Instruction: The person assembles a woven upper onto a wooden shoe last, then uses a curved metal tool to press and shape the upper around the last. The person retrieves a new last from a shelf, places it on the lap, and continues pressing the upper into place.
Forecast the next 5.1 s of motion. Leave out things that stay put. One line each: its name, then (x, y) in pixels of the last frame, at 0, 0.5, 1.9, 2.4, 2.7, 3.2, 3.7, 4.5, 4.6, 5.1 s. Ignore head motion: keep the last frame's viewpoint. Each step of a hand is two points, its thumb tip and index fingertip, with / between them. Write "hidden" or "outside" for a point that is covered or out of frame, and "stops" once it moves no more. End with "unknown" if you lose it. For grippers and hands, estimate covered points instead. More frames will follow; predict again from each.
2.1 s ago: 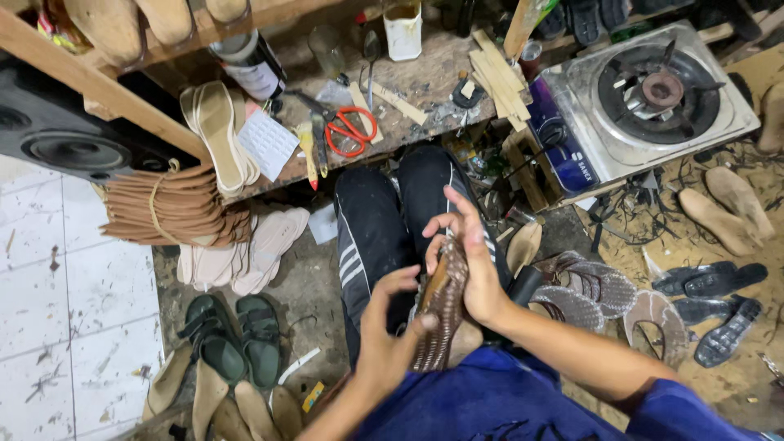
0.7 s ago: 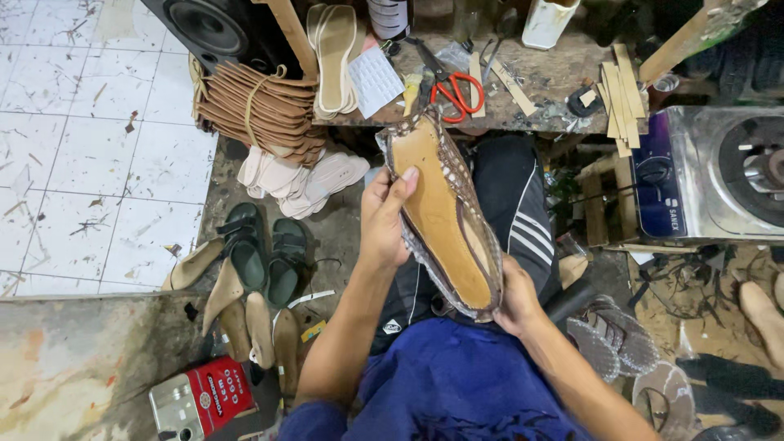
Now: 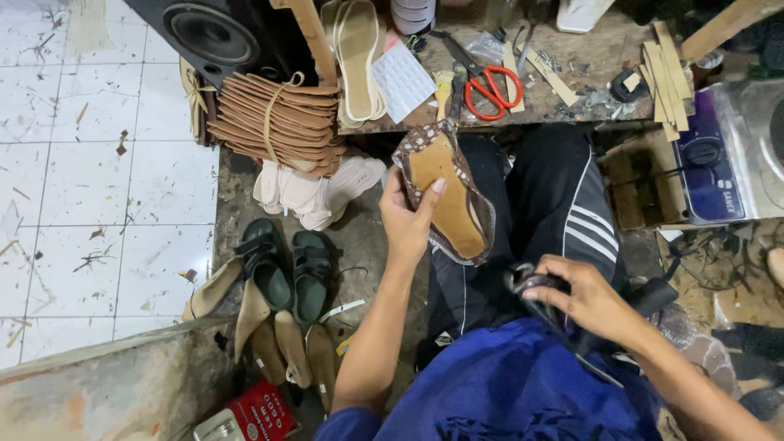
wooden shoe last with brown woven upper: (445, 194) (526, 189) (595, 158) (594, 167) (596, 161) (604, 163) (603, 168) (593, 188) stops
dark metal pincers: (554, 316) (607, 243) (647, 179) (634, 174) (626, 173) (635, 167) (632, 164) (622, 172) stops
left hand: (440, 185)/(422, 160) (535, 164)/(516, 130) (623, 164)/(635, 122) (618, 174)/(641, 123) (622, 150)/(630, 121) (625, 148)/(631, 120) (621, 145)/(627, 121) (634, 142)/(632, 132) (642, 136)/(643, 127) (639, 139)/(641, 129)
right hand: (529, 295)/(536, 282) (632, 230)/(597, 231) (668, 199)/(675, 183) (657, 201)/(671, 186) (649, 191)/(662, 169) (657, 185)/(666, 169) (654, 184)/(662, 171) (637, 186)/(652, 180) stops

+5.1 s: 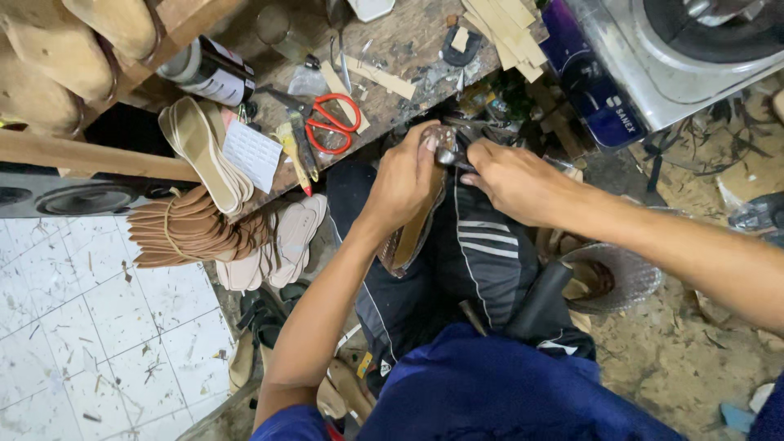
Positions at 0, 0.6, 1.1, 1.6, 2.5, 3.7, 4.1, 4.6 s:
wooden shoe last with brown woven upper: (419, 208) (424, 212) (394, 217) (415, 247) (423, 245) (425, 254) stops
dark metal pincers: (458, 157) (478, 171) (453, 347) (444, 337) stops
black-handled hammer with curved metal head: (534, 309) (534, 309) (534, 309) (574, 284) (453, 193) (420, 219) (409, 221) (428, 251)
left hand: (430, 142)/(436, 122) (436, 150)/(437, 130) (359, 154)/(369, 126) (383, 194)/(397, 182) (420, 214)/(409, 188) (415, 215)/(403, 184) (346, 200)/(407, 179) (342, 198)/(406, 177)
right hand: (463, 181)/(480, 166) (469, 181)/(480, 192) (507, 345)/(480, 301) (622, 290)/(573, 259) (437, 227)/(445, 207) (427, 233)/(433, 208) (425, 246)/(441, 216) (435, 265)/(448, 239)

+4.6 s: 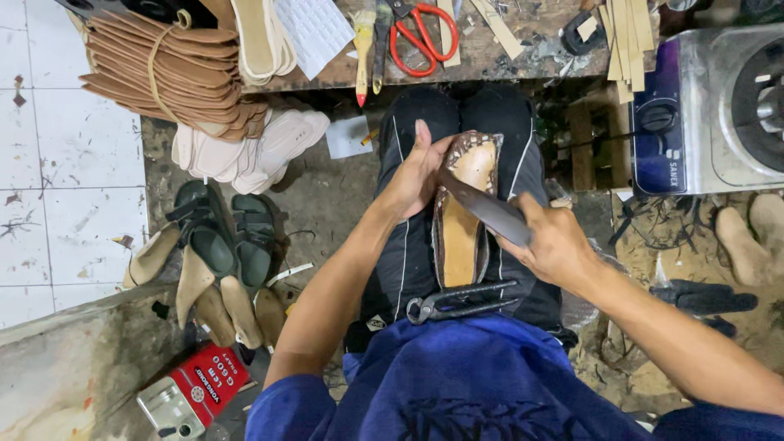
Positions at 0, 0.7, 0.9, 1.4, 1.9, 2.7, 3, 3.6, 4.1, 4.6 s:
wooden shoe last with brown woven upper: (464, 214) (462, 212) (460, 213) (457, 210) (450, 203) (517, 137) (500, 169) (474, 86) (495, 139) (514, 154)
dark metal pincers: (458, 303) (458, 303) (458, 303) (458, 303) (458, 303) (458, 303) (458, 303) (443, 290) (544, 191) (556, 182)
black-handled hammer with curved metal head: (500, 214) (570, 181) (523, 184) (532, 45) (535, 49) (533, 62) stops
left hand: (420, 125)/(478, 136) (463, 164)/(476, 141) (472, 174)/(473, 142) (462, 163)/(466, 135) (451, 182)/(452, 138) (472, 207)/(480, 164) (401, 140)/(428, 114) (482, 76)/(447, 19) (471, 134)/(490, 77) (497, 161)/(524, 113)
right hand: (491, 230)/(511, 211) (539, 208)/(551, 178) (495, 207)/(500, 183) (527, 73)/(544, 58) (545, 100)/(549, 80) (476, 260)/(550, 237) (546, 237)/(517, 194) (452, 288)/(456, 272) (525, 222)/(504, 206) (556, 231)/(569, 199)

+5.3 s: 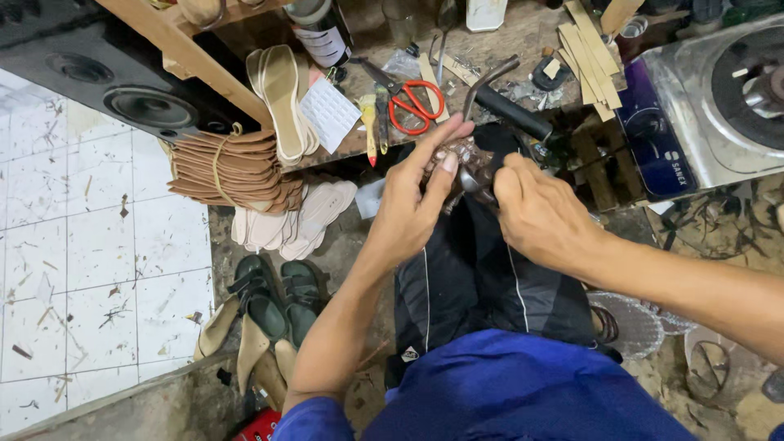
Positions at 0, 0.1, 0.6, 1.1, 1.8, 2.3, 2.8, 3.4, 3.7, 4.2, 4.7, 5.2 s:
wooden shoe last with brown woven upper: (456, 169) (455, 167) (444, 174) (456, 185) (454, 188) (446, 189) (444, 191) (438, 197) (436, 197) (432, 198) (466, 162) (470, 158)
dark metal pincers: (481, 189) (476, 180) (469, 189) (485, 190) (474, 202) (452, 215) (448, 238) (430, 257) (426, 258) (416, 260) (467, 337) (467, 337)
black-handled hammer with curved metal head: (506, 109) (506, 109) (506, 109) (506, 109) (506, 109) (506, 109) (506, 109) (506, 109) (506, 109) (506, 109) (506, 109) (516, 64)
left hand: (448, 159)/(456, 117) (446, 161)/(445, 106) (435, 164)/(425, 105) (437, 175)/(423, 109) (432, 191)/(419, 124) (428, 202)/(418, 140) (426, 215)/(422, 165) (414, 230)/(419, 194) (408, 235)/(413, 195) (402, 237)/(404, 200) (407, 190)/(420, 163) (434, 201)/(433, 161)
right hand: (502, 199)/(503, 183) (513, 200)/(510, 183) (471, 198)/(477, 167) (475, 220)/(486, 208) (469, 238)/(474, 223) (473, 237)/(476, 226) (440, 254)/(464, 243) (433, 263)/(448, 248) (421, 268)/(438, 258) (417, 282)/(423, 267) (560, 73)/(560, 78) (540, 60)/(528, 82)

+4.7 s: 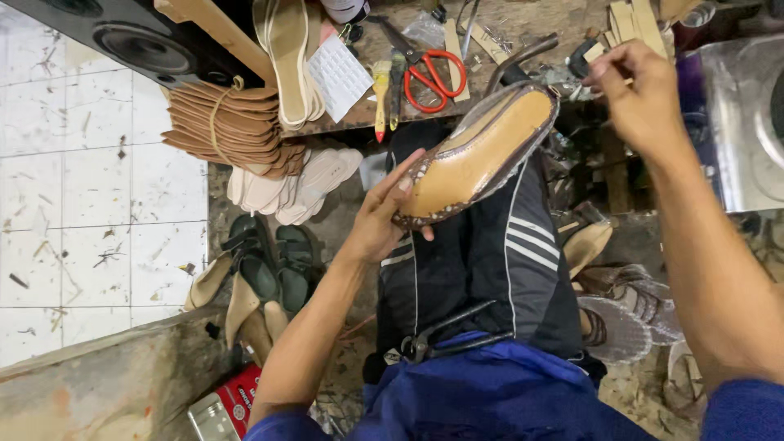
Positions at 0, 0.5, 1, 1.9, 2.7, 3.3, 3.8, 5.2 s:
wooden shoe last with brown woven upper: (475, 157) (481, 154) (486, 148) (466, 166) (477, 229) (475, 238) stops
black-handled hammer with curved metal head: (517, 74) (551, 47) (585, 337) (512, 214) (601, 229) (586, 223) (538, 241) (553, 74)
left hand: (407, 181)/(426, 150) (434, 197)/(440, 150) (449, 200)/(441, 151) (436, 209)/(429, 156) (461, 126)/(504, 161) (455, 134)/(502, 166) (457, 137)/(502, 167) (485, 213)/(483, 193)
right hand: (597, 65)/(596, 70) (577, 45)/(560, 68) (657, 376)/(564, 266) (512, 236)/(517, 219) (538, 241)/(555, 223) (547, 241)/(551, 222) (523, 261)/(531, 245) (554, 99)/(572, 77)

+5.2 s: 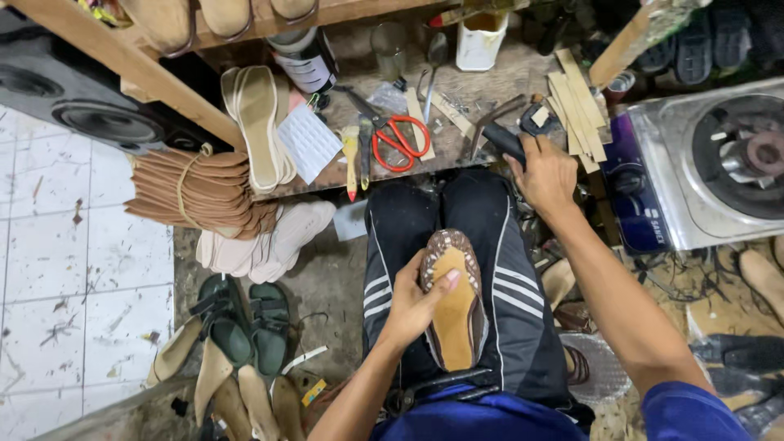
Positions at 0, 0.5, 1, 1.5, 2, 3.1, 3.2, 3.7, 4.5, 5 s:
wooden shoe last with brown woven upper: (453, 299) (442, 249) (465, 248) (453, 269) (479, 328) (467, 325) (466, 326) (480, 427) (459, 308) (457, 308)
black-handled hammer with curved metal head: (505, 138) (513, 159) stops
left hand: (456, 273)/(452, 253) (417, 225)/(424, 190) (460, 303)/(449, 238) (448, 320)/(435, 244) (416, 294)/(436, 295) (474, 328)/(468, 269) (479, 358)/(460, 280) outside/(447, 362) (463, 285)/(452, 236) (461, 277)/(454, 237)
right hand: (508, 158)/(522, 139) (499, 245)/(479, 235) (480, 346)/(513, 305) (460, 381)/(497, 342) (495, 387)/(520, 365) (469, 314)/(471, 271) (476, 334)/(477, 289) outside/(522, 386) (459, 268)/(458, 247) (457, 249)/(439, 230)

